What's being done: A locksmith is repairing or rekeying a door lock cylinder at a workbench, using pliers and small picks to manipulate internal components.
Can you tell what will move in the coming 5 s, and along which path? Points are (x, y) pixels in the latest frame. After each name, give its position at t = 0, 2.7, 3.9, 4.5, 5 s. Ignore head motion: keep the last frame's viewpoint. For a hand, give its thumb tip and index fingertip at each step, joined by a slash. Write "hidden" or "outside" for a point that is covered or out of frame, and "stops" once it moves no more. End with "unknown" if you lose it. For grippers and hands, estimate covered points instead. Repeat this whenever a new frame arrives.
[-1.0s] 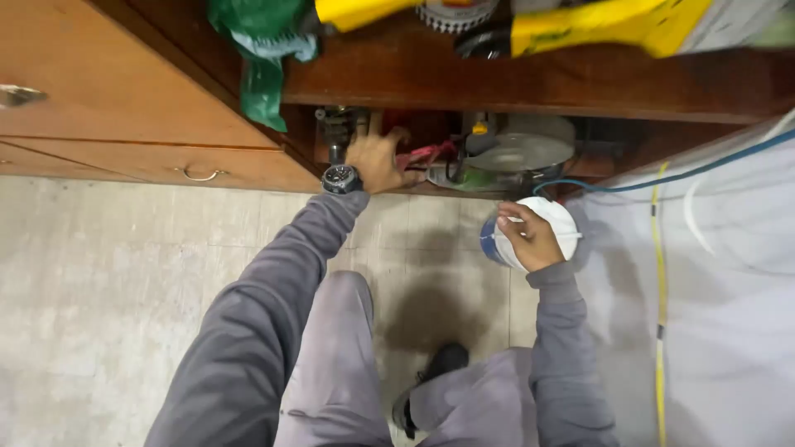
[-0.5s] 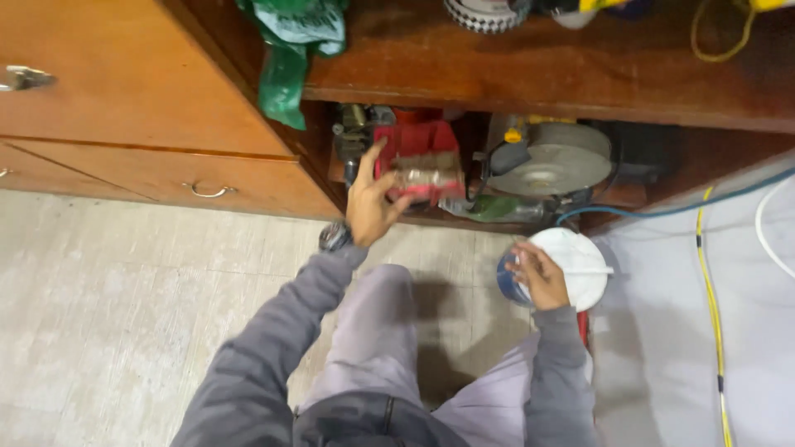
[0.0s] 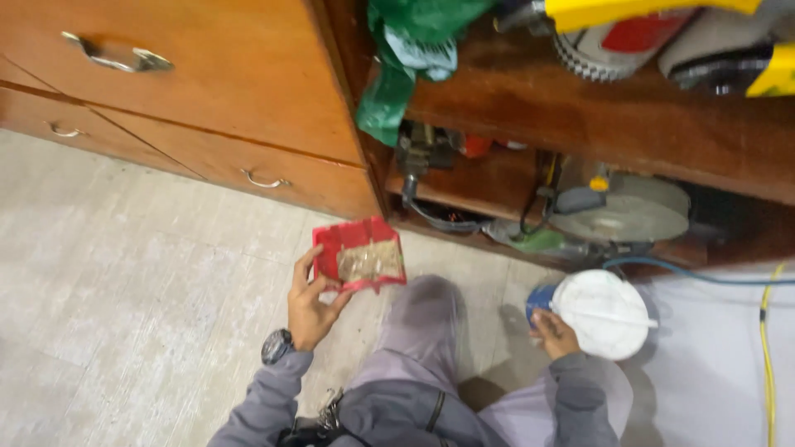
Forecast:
red plastic bin: (359, 256) hidden hidden hidden outside
grey and yellow circular saw: (611, 209) (611, 209) (605, 199) (598, 198) (586, 220)
left hand: (354, 286)/(337, 288) outside (603, 161)/(588, 152) (597, 171)/(584, 148) (423, 365)/(409, 307)
right hand: (536, 313)/(533, 309) (557, 283)/(555, 279) (671, 198)/(651, 200) (661, 197)/(667, 190) unknown

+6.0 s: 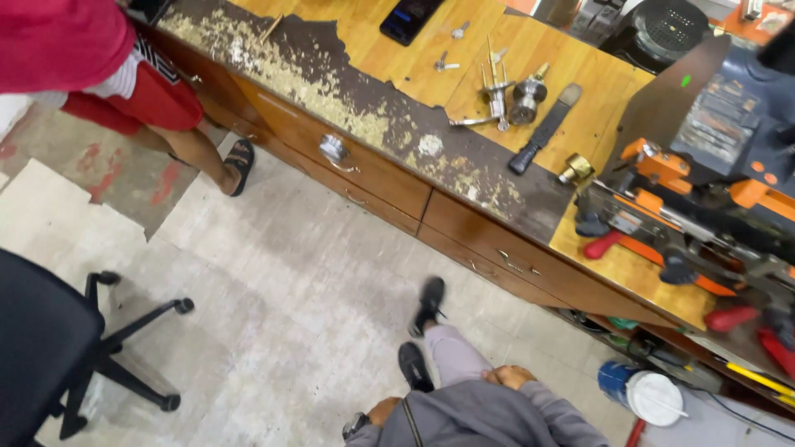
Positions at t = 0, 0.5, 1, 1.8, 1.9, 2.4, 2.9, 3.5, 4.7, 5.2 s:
lever handle door lock: (494, 99) (494, 99) (489, 103) (392, 42) (361, 19) (346, 22) (341, 29) (336, 28) (300, 42) (301, 41)
left hand: (402, 404)/(401, 407) (320, 340)/(319, 339) (304, 209)/(310, 210) (314, 36)/(346, 9) (318, 22)/outside (326, 37)/outside (337, 37)/outside (327, 40)/outside (291, 57)/(302, 16) (337, 134)/(334, 105)
right hand: (482, 371)/(489, 383) (400, 251)/(400, 246) (472, 111)/(499, 85) (378, 39)/(425, 21) (352, 32)/(400, 11) (339, 29)/(371, 3) (335, 42)/(363, 20) (333, 40)/(357, 19) (391, 205)/(388, 204) (480, 281)/(499, 279)

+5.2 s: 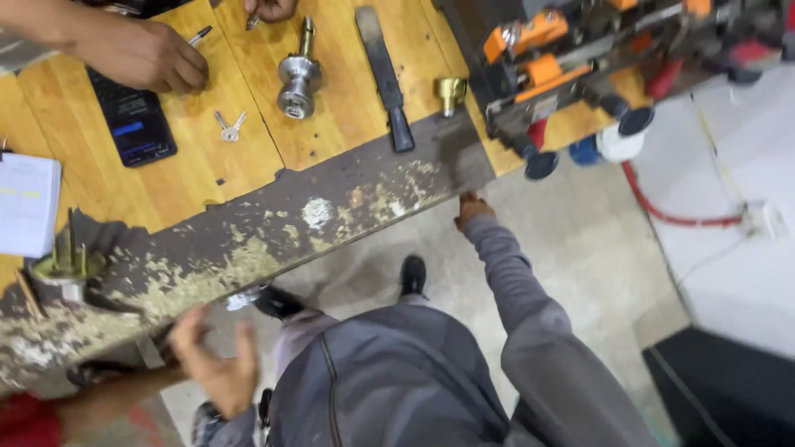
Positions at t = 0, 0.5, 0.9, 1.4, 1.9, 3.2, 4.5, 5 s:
wooden drawer: (470, 195) (511, 199) (537, 245) (378, 270) stops
screwdriver set in black holder: hidden hidden hidden hidden hidden (236, 292) (91, 276) (91, 276)
black smartphone: outside outside outside outside outside outside outside (29, 435)
left hand: (239, 321)/(202, 309) (356, 326)/(338, 304) (430, 314)/(415, 313) (437, 328)/(405, 312) (445, 366)/(422, 334) (346, 283)/(339, 281) outside outside/(38, 418)
right hand: (455, 220)/(464, 200) (474, 246)/(477, 225) (501, 307)/(499, 310) (487, 278)/(483, 271) (397, 219)/(413, 207) (326, 229)/(318, 182) unknown

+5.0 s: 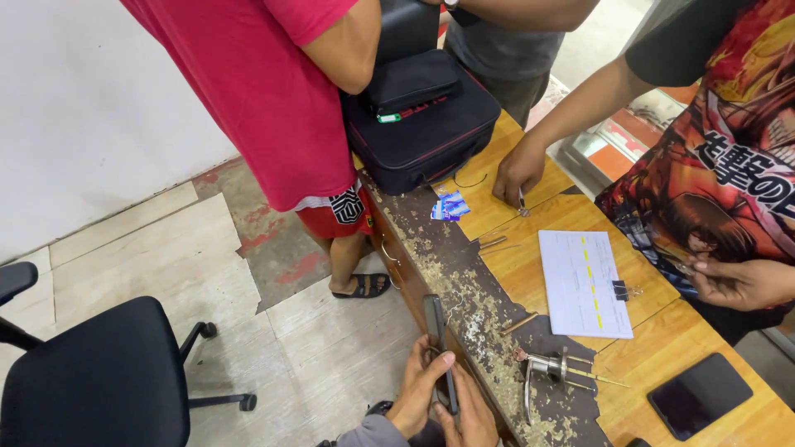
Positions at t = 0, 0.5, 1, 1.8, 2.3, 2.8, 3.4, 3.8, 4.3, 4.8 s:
screwdriver set in black holder: (637, 442) (637, 442) (637, 442) (637, 442) (637, 442) (637, 442) (637, 442) (637, 442) outside outside
black smartphone: (440, 354) (431, 394) (385, 423) hidden hidden hidden hidden hidden hidden hidden
black precision screwdriver: hidden hidden hidden outside outside outside outside outside outside (579, 440)
left hand: (450, 354)/(434, 337) outside (328, 424)/(309, 437) (380, 433)/(352, 440) (373, 414)/(348, 428) (379, 416)/(356, 428) (406, 357)/(403, 356) outside (454, 441)/(447, 432) outside
right hand: (438, 402)/(452, 362) (461, 414)/(448, 390) (455, 424)/(411, 411) outside/(377, 446) outside (388, 431)/(391, 427) outside outside outside outside

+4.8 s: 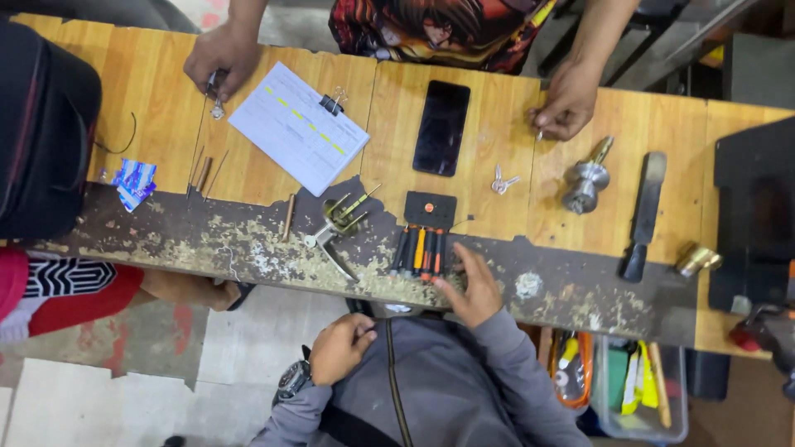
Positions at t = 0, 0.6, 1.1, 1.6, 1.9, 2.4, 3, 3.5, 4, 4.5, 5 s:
left hand: (372, 335)/(371, 326) (413, 281)/(398, 244) (411, 272)/(401, 231) (404, 270)/(400, 233) (406, 279)/(404, 243) (350, 247)/(349, 229) (370, 302)/(377, 286) (292, 246)/(291, 234) (338, 246)/(332, 226) (335, 239)/(320, 213) (398, 282)/(390, 270)
right hand: (436, 283)/(456, 244) (469, 271)/(471, 263) (431, 269)/(448, 251) (418, 274)/(453, 244) (418, 273)/(455, 241) (417, 279)/(454, 244) (430, 286)/(456, 256) (432, 277)/(457, 250) (427, 275)/(443, 249) (406, 273)/(425, 258) (416, 263)/(409, 253)

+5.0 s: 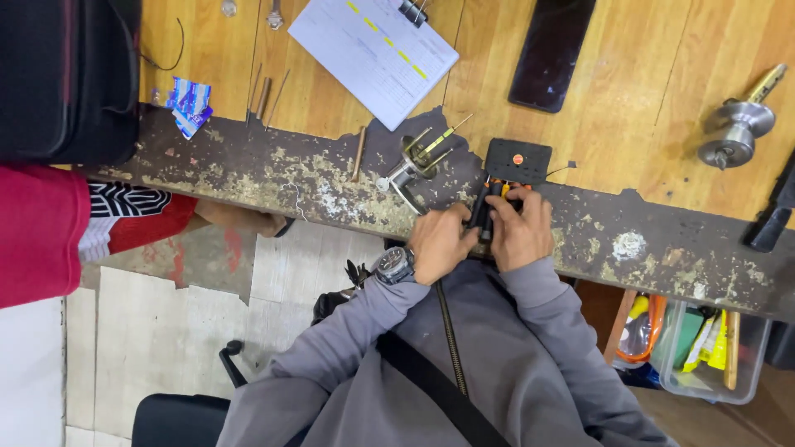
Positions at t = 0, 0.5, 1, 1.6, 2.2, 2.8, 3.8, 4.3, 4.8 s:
black precision screwdriver: (478, 206) (477, 205) (476, 216) (482, 240) (458, 218) (475, 205) stops
yellow and black pliers: hidden hidden hidden hidden hidden (605, 298) (607, 304) (592, 289) (581, 285)
left hand: (475, 229)/(466, 216) (480, 227)/(466, 229) (479, 238)/(464, 245) (480, 263)/(464, 273) (460, 233)/(446, 251) (456, 255)/(442, 266) (468, 355)/(463, 353) stops
right hand: (497, 210)/(491, 199) (490, 200)/(495, 192) (488, 193)/(493, 192) (497, 182)/(503, 183) (533, 226)/(533, 220) (628, 358)/(628, 352) (603, 308)/(599, 303) (581, 307)/(599, 302) (559, 313)/(591, 301)

